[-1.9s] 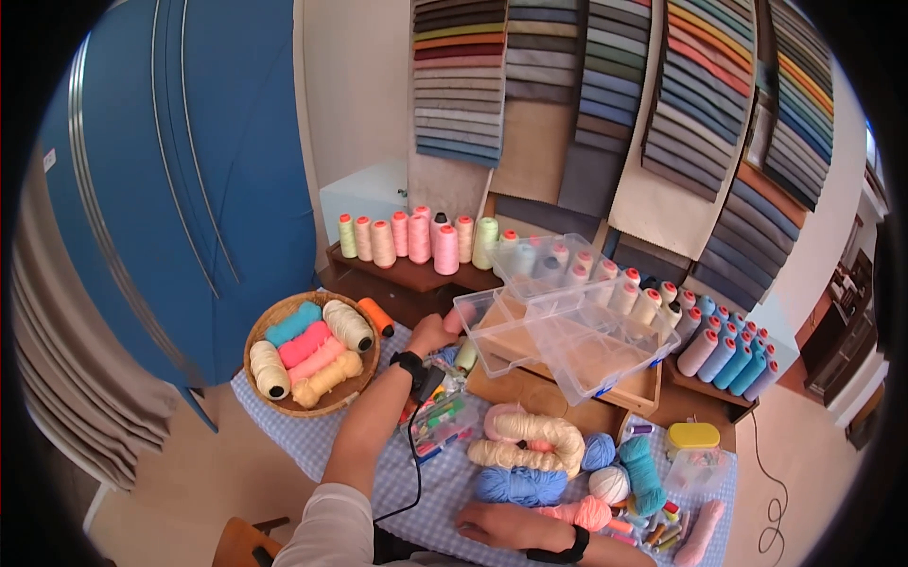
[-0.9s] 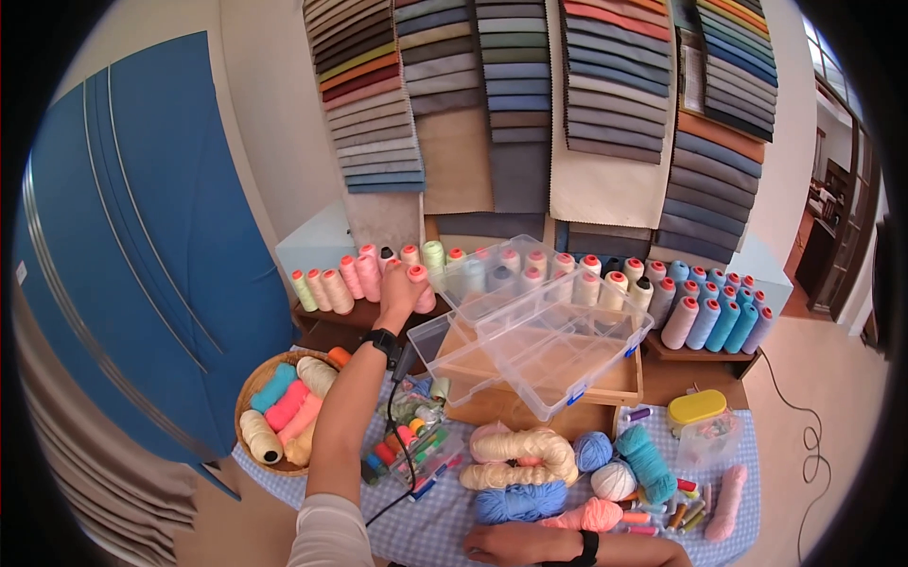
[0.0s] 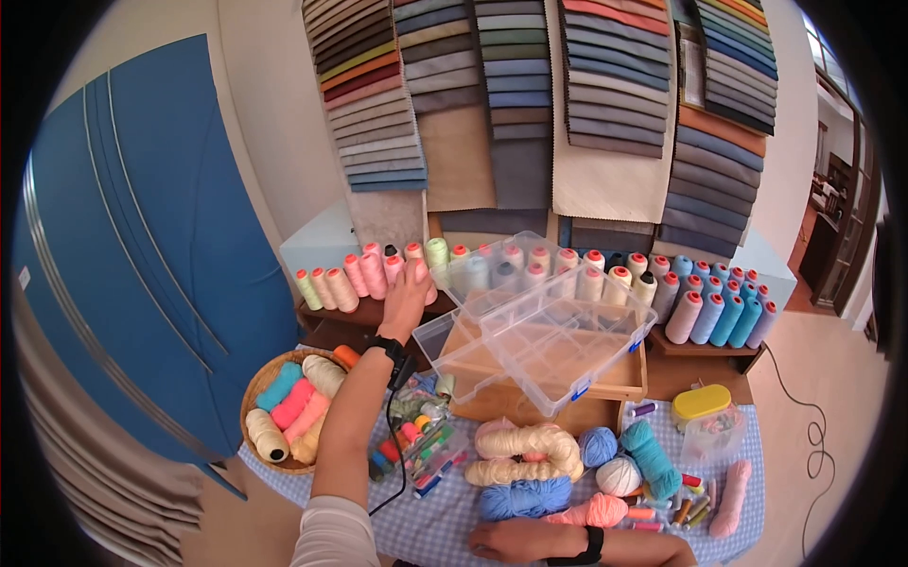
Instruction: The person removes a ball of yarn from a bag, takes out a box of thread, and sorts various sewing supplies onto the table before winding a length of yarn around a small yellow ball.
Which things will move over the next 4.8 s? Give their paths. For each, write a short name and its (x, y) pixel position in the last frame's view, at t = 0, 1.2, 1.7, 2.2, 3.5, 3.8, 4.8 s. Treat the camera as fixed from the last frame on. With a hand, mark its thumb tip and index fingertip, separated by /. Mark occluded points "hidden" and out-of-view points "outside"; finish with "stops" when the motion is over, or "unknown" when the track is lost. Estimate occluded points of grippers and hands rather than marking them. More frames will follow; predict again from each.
pale green thread cone: (445, 384) (445, 384) (430, 361) (415, 336) (449, 283) stops
left hand: (422, 288)/(427, 279) (458, 374)/(455, 352) (459, 361)/(459, 352) (407, 315)/(394, 324) (443, 310)/(439, 302) (454, 311)/(454, 304) (369, 390)/(367, 356)

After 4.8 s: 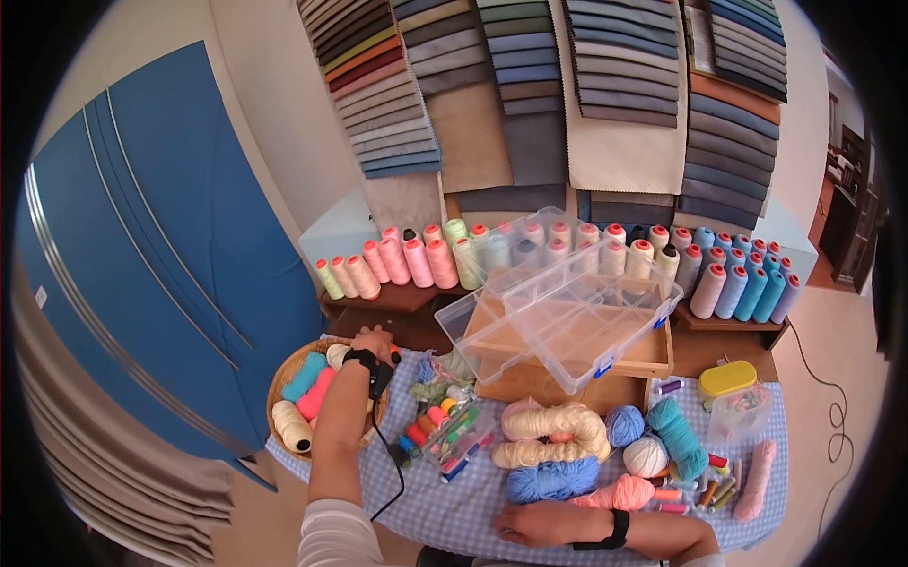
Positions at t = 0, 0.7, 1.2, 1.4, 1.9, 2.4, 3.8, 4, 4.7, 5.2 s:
left hand: (394, 375)/(391, 341) (363, 260)/(382, 272) (400, 257)/(389, 267) (401, 264)/(385, 272) (396, 290)/(380, 289) (395, 294)/(390, 292) (548, 439)/(544, 408) (546, 437)/(542, 410) (539, 435)/(537, 409) (532, 434)/(527, 411)

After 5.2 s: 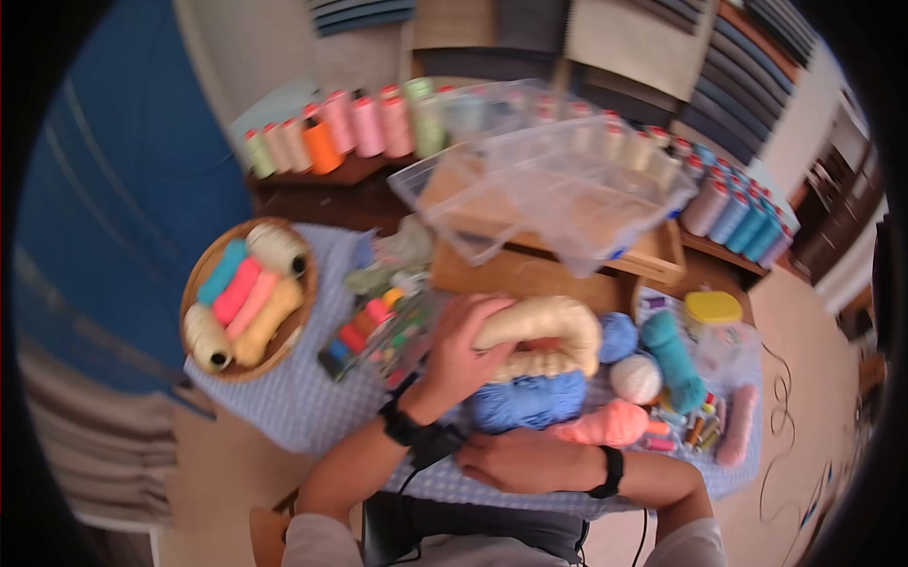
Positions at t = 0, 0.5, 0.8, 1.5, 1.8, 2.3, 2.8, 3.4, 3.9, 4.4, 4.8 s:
cream yarn hank: (543, 332) (557, 351) (554, 348) (557, 378) (517, 360) (454, 324) (271, 321) (282, 321) (284, 309) (293, 300) (297, 305)
left hand: (512, 338)/(508, 304) (532, 378)/(557, 320) (542, 386)/(552, 317) (525, 384)/(554, 339) (485, 398)/(513, 325) (400, 321)/(493, 281) (288, 313)/(286, 280) (289, 310)/(268, 286) (269, 308)/(263, 279) (296, 319)/(285, 295) (305, 334)/(284, 303)
right hand: (473, 476)/(477, 466) (472, 476)/(477, 466) (472, 482)/(477, 473) (480, 474)/(483, 466) (475, 475)/(481, 464) (486, 473)/(485, 463) stops

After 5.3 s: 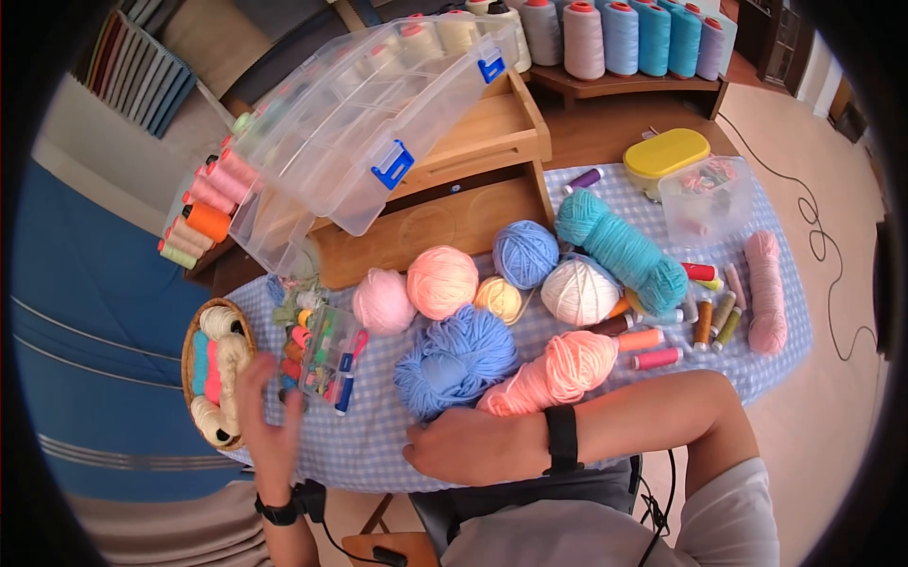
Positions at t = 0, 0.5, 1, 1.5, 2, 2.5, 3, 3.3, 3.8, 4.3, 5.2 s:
blue yarn skein: (455, 361) (463, 356) (325, 373) (194, 374) (206, 374) stops
coral yarn skein: (552, 377) (552, 377) (552, 377) (552, 377) (552, 377) (552, 377) (567, 378) (515, 387) (177, 361) (148, 366) (191, 357)
left hand: (298, 396)/(272, 364) (461, 399)/(439, 340) (332, 436)/(318, 368) (207, 410)/(191, 376) (212, 391)/(197, 368) (199, 394)/(185, 360) (549, 417)/(534, 375) (486, 435)/(483, 377) (191, 383)/(169, 361) (162, 373)/(137, 365) (173, 357)/(164, 354)
right hand: (445, 461)/(432, 453) (442, 483)/(430, 468) (446, 478)/(435, 467) (445, 475)/(433, 466) (442, 473)/(431, 465) (444, 475)/(433, 465) (442, 484)/(432, 477) (442, 469)/(434, 461) (446, 482)/(436, 474) stops

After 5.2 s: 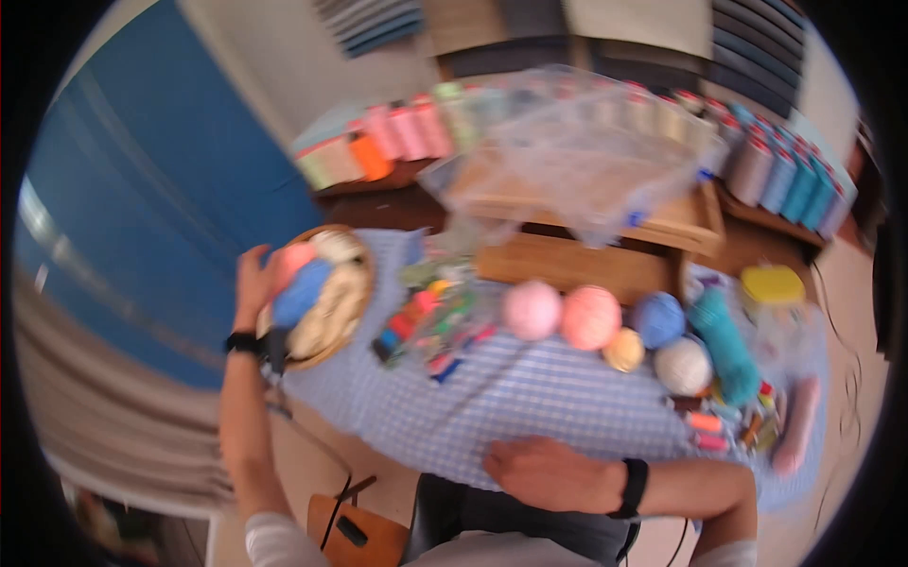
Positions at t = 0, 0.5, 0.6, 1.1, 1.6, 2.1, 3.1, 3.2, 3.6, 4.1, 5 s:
light pink yarn skein: (797, 427) (797, 427) (797, 427) (797, 427) (805, 421) (583, 447) (253, 247) (259, 243) (277, 254) (274, 259) (281, 259)
left hand: (273, 255)/(262, 247) (532, 467)/(545, 445) (536, 454)/(551, 441) (550, 434)/(557, 431) (557, 438)/(558, 433) (571, 518)/(601, 469) (261, 269)/(248, 250) (266, 266)/(252, 249) (273, 250)/(267, 256) (261, 239)/(255, 246) (535, 479)/(541, 440)
right hand: (509, 479)/(503, 468) (499, 476)/(496, 468) (492, 474)/(490, 466) (692, 475)/(698, 458) (796, 449)/(817, 432) (581, 510)/(624, 458) (564, 479)/(567, 452) (564, 479)/(567, 452) (565, 472)/(567, 450) (569, 471)/(572, 448) (602, 475)/(611, 448)

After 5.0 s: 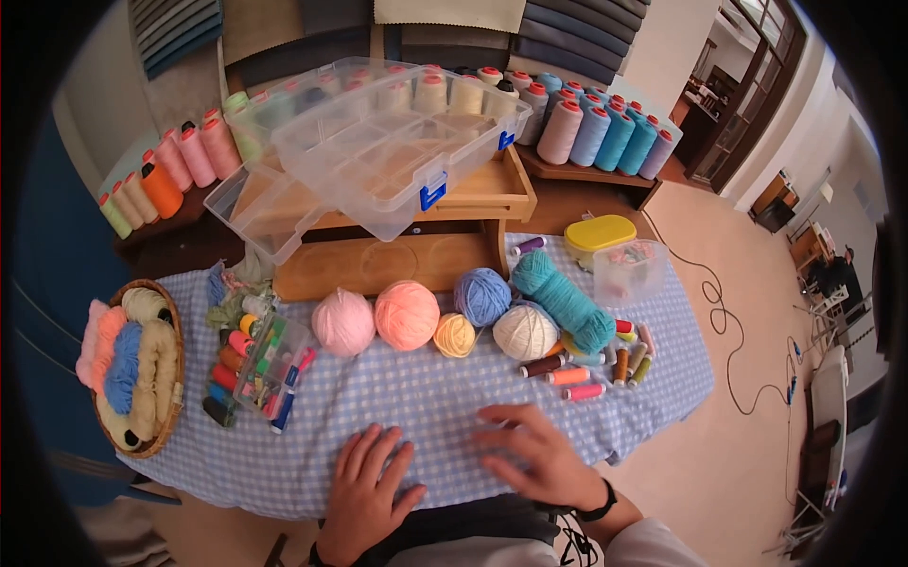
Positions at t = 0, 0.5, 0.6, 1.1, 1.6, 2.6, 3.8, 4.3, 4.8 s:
teal yarn skein: (563, 301) (563, 301) (563, 301) (582, 333) (367, 485) (81, 343) (107, 328) (96, 353) (96, 353)
green cloth with scraps: (240, 289) (240, 289) (240, 289) (240, 289) (240, 289) (240, 289) (240, 289) (247, 275) (195, 261)
left hand: (423, 491)/(408, 452) (419, 485)/(405, 451) (420, 485)/(406, 451) (421, 485)/(405, 451) (395, 512)/(364, 446) (98, 362)/(71, 339) (111, 352)/(91, 323) (215, 328)/(219, 307) (161, 246)/(155, 240)
right hand: (488, 465)/(482, 438) (583, 364)/(606, 305) (581, 358)/(602, 302) (596, 391)/(627, 349) (415, 525)/(410, 481) (422, 511)/(413, 479) stops

